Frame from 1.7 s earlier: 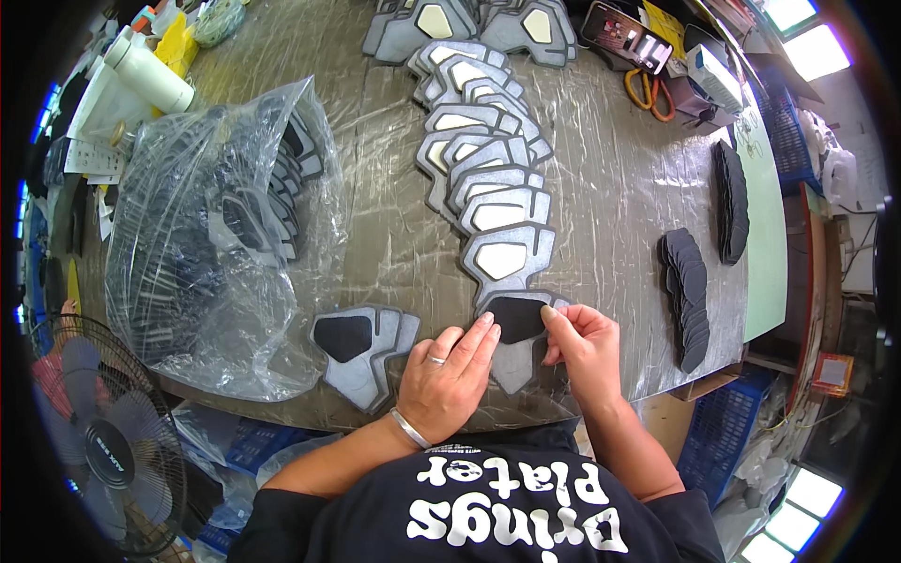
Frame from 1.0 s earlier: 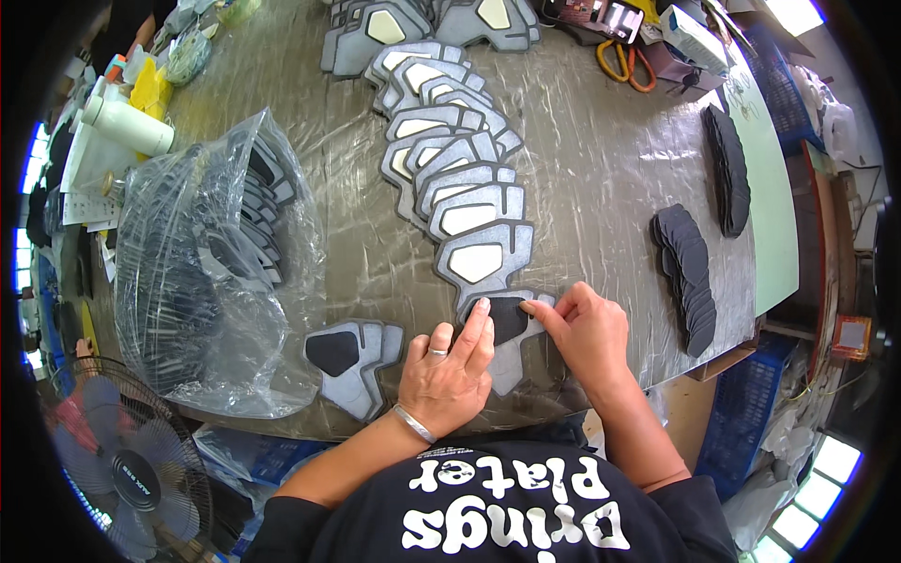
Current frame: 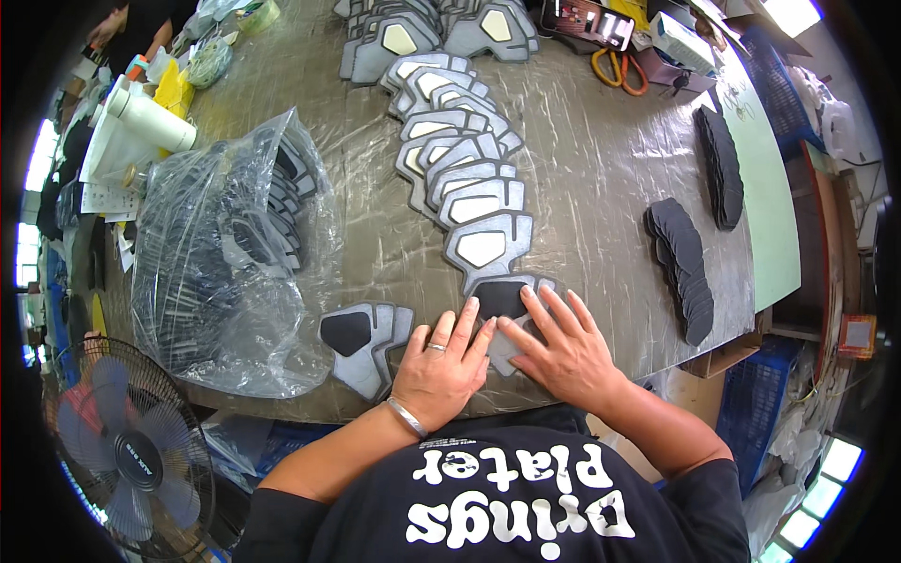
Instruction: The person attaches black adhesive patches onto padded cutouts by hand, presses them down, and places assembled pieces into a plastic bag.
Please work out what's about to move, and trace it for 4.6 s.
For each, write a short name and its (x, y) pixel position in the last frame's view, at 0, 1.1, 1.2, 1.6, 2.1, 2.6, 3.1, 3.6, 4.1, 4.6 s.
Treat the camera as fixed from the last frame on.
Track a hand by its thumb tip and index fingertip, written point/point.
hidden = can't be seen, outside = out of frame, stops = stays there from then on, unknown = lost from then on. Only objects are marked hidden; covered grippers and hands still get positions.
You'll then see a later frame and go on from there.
gray padded cutout with black patch: (363, 342) (363, 342) (363, 342) (366, 334) (377, 265) hidden hidden hidden hidden hidden
gray padded cutout: (504, 318) (472, 334) (414, 332) (379, 333) (375, 266) hidden hidden hidden hidden hidden
black adhesive patch: (500, 300) (470, 312) (417, 304) (378, 314) (404, 246) hidden hidden hidden hidden hidden
clear plastic bag: (232, 263) (232, 263) (232, 263) (232, 263) (226, 262) (213, 273) (231, 260) stops
gray padded cutout: (487, 249) (487, 249) (487, 249) (487, 249) (487, 249) (487, 249) (489, 256) (501, 309) (518, 339) (518, 339)
gray padded cutout: hidden hidden hidden hidden hidden hidden (482, 204) (494, 232) (499, 275) (499, 275)
left hand: (478, 357)/(489, 319) (419, 369)/(354, 327) (396, 378)/(311, 340) (405, 375)/(354, 342) (291, 317)/(279, 312) (273, 370)/(266, 366) (449, 285)/(436, 242) (478, 225)/(467, 174) (480, 292)/(477, 238) (642, 282)/(659, 247)
right hand: (515, 360)/(507, 320) (499, 314)/(499, 276) (445, 312)/(442, 277) (391, 335)/(399, 280) (399, 276)/(397, 246) (269, 268)/(269, 236) (514, 233)/(526, 200) (527, 260)/(522, 253) (623, 275)/(629, 258) (669, 254)/(671, 250)

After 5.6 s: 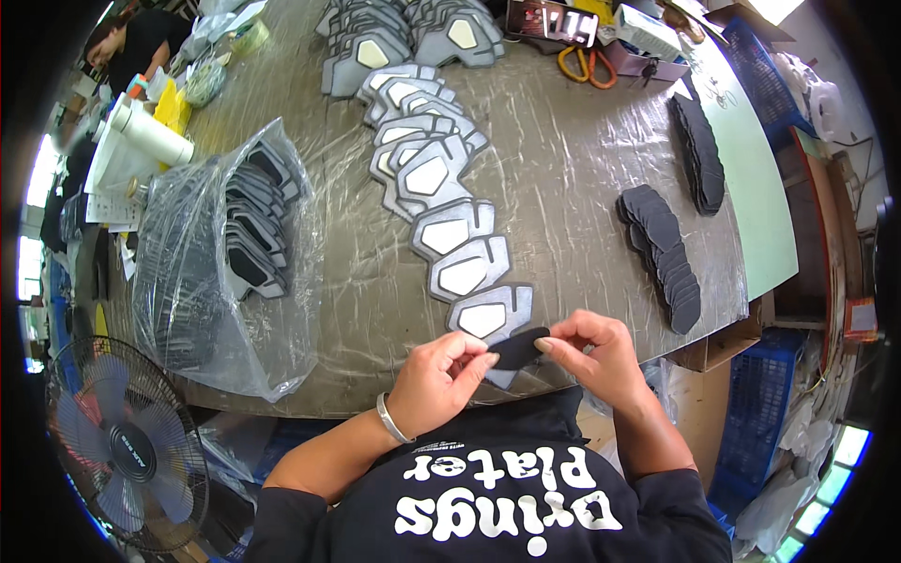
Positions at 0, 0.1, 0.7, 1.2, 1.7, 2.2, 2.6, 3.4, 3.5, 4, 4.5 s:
gray padded cutout: (491, 322) (491, 322) (491, 322) (491, 322) (491, 322) (491, 322) (491, 322) (491, 322) (491, 322) (491, 322) (464, 345)
black adhesive patch: (518, 349) (512, 359) (491, 329) (490, 327) (493, 325) (487, 326) (483, 328) (483, 328) (483, 328) (483, 328) (462, 335)
left hand: (486, 354)/(481, 352) (482, 367)/(476, 361) (468, 380)/(469, 355) (468, 376)/(473, 339) (471, 369)/(477, 336) (464, 387)/(464, 344) (465, 388)/(470, 352) (463, 387)/(468, 351) (462, 386)/(469, 351) (462, 382)/(470, 349) (457, 361)/(441, 314)
right hand: (541, 345)/(551, 334) (534, 351)/(545, 354) (513, 324)/(526, 334) (513, 321)/(526, 330) (514, 324)/(536, 325) (496, 407)/(490, 350) (495, 407)/(486, 355) (499, 393)/(500, 345) (500, 386)/(501, 338) (498, 353)/(499, 307) (501, 335)/(505, 319)

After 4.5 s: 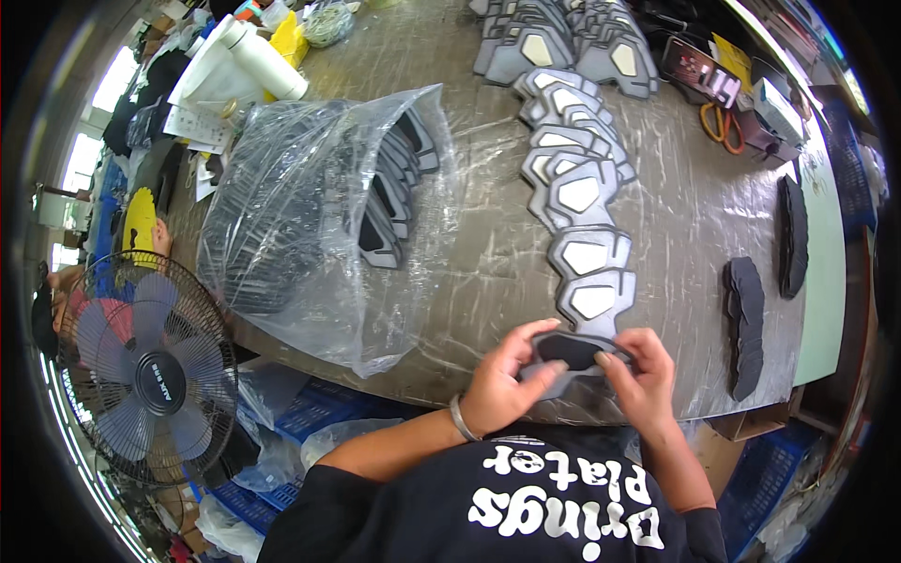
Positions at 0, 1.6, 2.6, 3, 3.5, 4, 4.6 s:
gray padded cutout: (572, 360) (346, 242) stops
black adhesive patch: (570, 350) (355, 239) stops
gray padded cutout: (595, 301) (595, 301) (595, 301) (595, 301) (595, 301) (591, 309) (585, 359)
black adhesive patch: hidden (735, 300) (794, 295) (711, 343) (609, 345) (622, 344) (600, 363)
left hand: (556, 374)/(552, 325) (581, 353)/(610, 321) (704, 300)/(721, 280) (666, 370)/(674, 330) (582, 345)/(579, 347) (564, 311)/(551, 281) (544, 379)/(550, 354)
right hand: (600, 358)/(607, 343) (724, 308)/(734, 293) (803, 313)/(801, 313) (716, 355)/(721, 352) (636, 345)/(651, 329) (641, 347)/(636, 351) (621, 360)/(623, 370)

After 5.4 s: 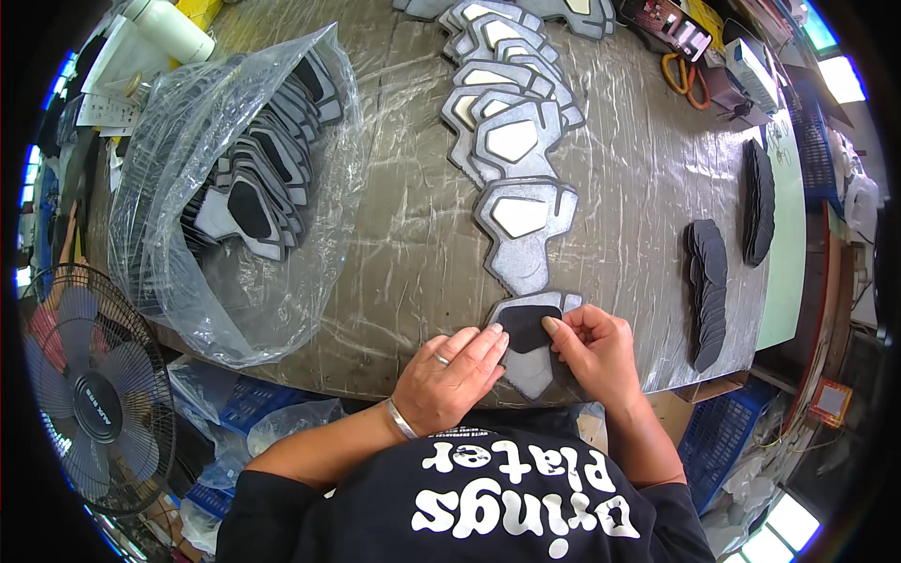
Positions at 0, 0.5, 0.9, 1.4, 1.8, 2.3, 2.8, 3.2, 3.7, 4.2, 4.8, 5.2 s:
gray padded cutout: (531, 341) (531, 341) (531, 341) (531, 341) (531, 341) (531, 341) (540, 344) (449, 304) (372, 268) stops
black adhesive patch: (528, 327) (523, 327) (524, 324) (520, 323) (515, 322) (515, 322) (537, 320) (439, 289) (360, 257) stops
gray padded cutout: (524, 225) (524, 225) (524, 225) (524, 225) (524, 225) (524, 225) (524, 225) (524, 225) (521, 231) (543, 259) (544, 322) (544, 322)
left hand: (492, 370)/(504, 340) (493, 371)/(507, 334) (494, 366)/(509, 329) (489, 367)/(504, 329) (478, 379)/(499, 342) (477, 379)/(494, 342) (494, 370)/(509, 332) (418, 302)/(402, 249) (457, 285)/(448, 226) (497, 286)/(475, 194) (561, 333)/(586, 291) (674, 266)/(702, 239)
right hand: (547, 323)/(558, 333) (544, 323)/(554, 333) (543, 321)/(562, 333) (522, 376)/(526, 324) (527, 382)/(525, 342) (530, 385)/(532, 341) (560, 327)/(577, 283) (540, 306)/(552, 255) (546, 238)/(551, 187) (566, 258)/(558, 227) (702, 265)/(713, 254) (702, 261)/(700, 263)

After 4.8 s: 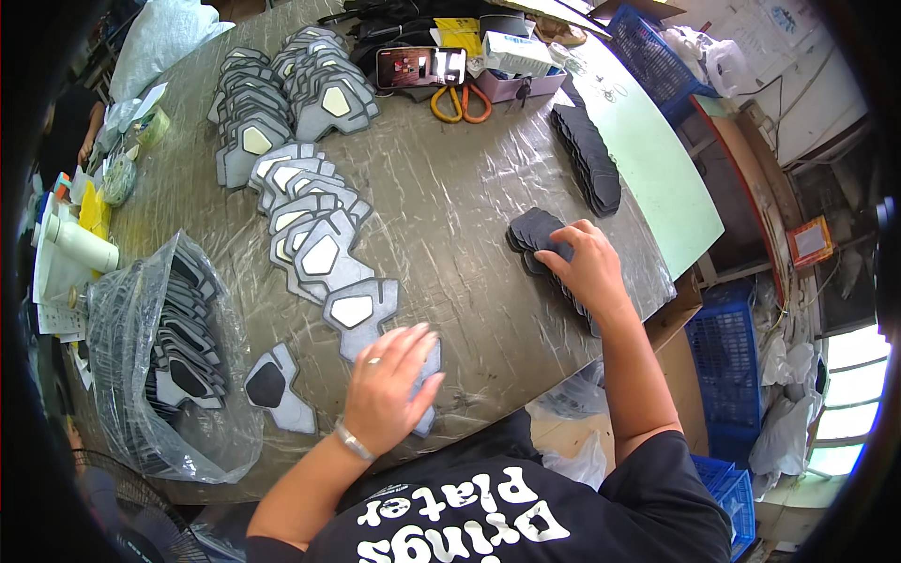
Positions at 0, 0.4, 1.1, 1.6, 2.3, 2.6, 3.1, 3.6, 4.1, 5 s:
gray padded cutout: (420, 383) (420, 383) (420, 383) (420, 383) (420, 383) (420, 383) (420, 383) (420, 383) (420, 383) (383, 390)
black adhesive patch: (552, 243) (545, 245) (563, 266) (418, 391) (415, 379) (412, 377) (413, 376) (406, 378) (407, 374) (396, 371)
left hand: (435, 377)/(431, 336) (523, 266)/(533, 228) (555, 280)/(543, 259) (387, 400)/(387, 400) (400, 421)/(391, 401) (397, 419)/(393, 393) (399, 414)/(401, 382) (401, 414)/(399, 377) (401, 417)/(396, 379) (399, 416)/(403, 387)
right hand: (549, 248)/(557, 231) (549, 244)/(551, 246) (576, 261)/(578, 260) (450, 378)/(455, 360) (433, 371)/(444, 378) (432, 370)/(444, 379) (429, 370)/(443, 378) (421, 412)/(398, 366) (439, 420)/(415, 377) (415, 403)/(404, 357)

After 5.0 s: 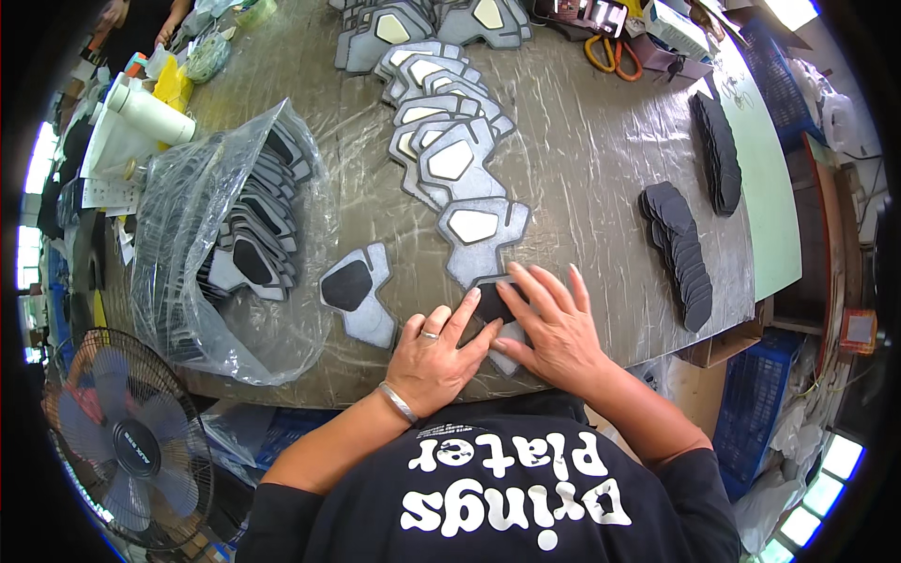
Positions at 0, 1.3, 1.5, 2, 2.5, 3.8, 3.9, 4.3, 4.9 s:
gray padded cutout: (503, 321) (342, 309) stops
black adhesive patch: (494, 303) (333, 296) stops
gray padded cutout: (480, 234) (480, 234) (480, 234) (480, 234) (480, 234) (480, 234) (480, 234) (514, 295) (515, 310)
black adhesive patch: hidden hidden (670, 217) (664, 214) (686, 205) (544, 287) (506, 321) (549, 288) (515, 297)
left hand: (478, 350)/(494, 321) (489, 365)/(493, 318) (443, 562)/(465, 561) unknown
right hand: (501, 341)/(505, 290) (613, 236)/(625, 215) (659, 226)/(672, 213) (654, 223)/(655, 220) (705, 206)/(697, 207) (572, 282)/(582, 278) (538, 319)/(546, 316) (569, 300)/(568, 311) (543, 300)/(543, 310)

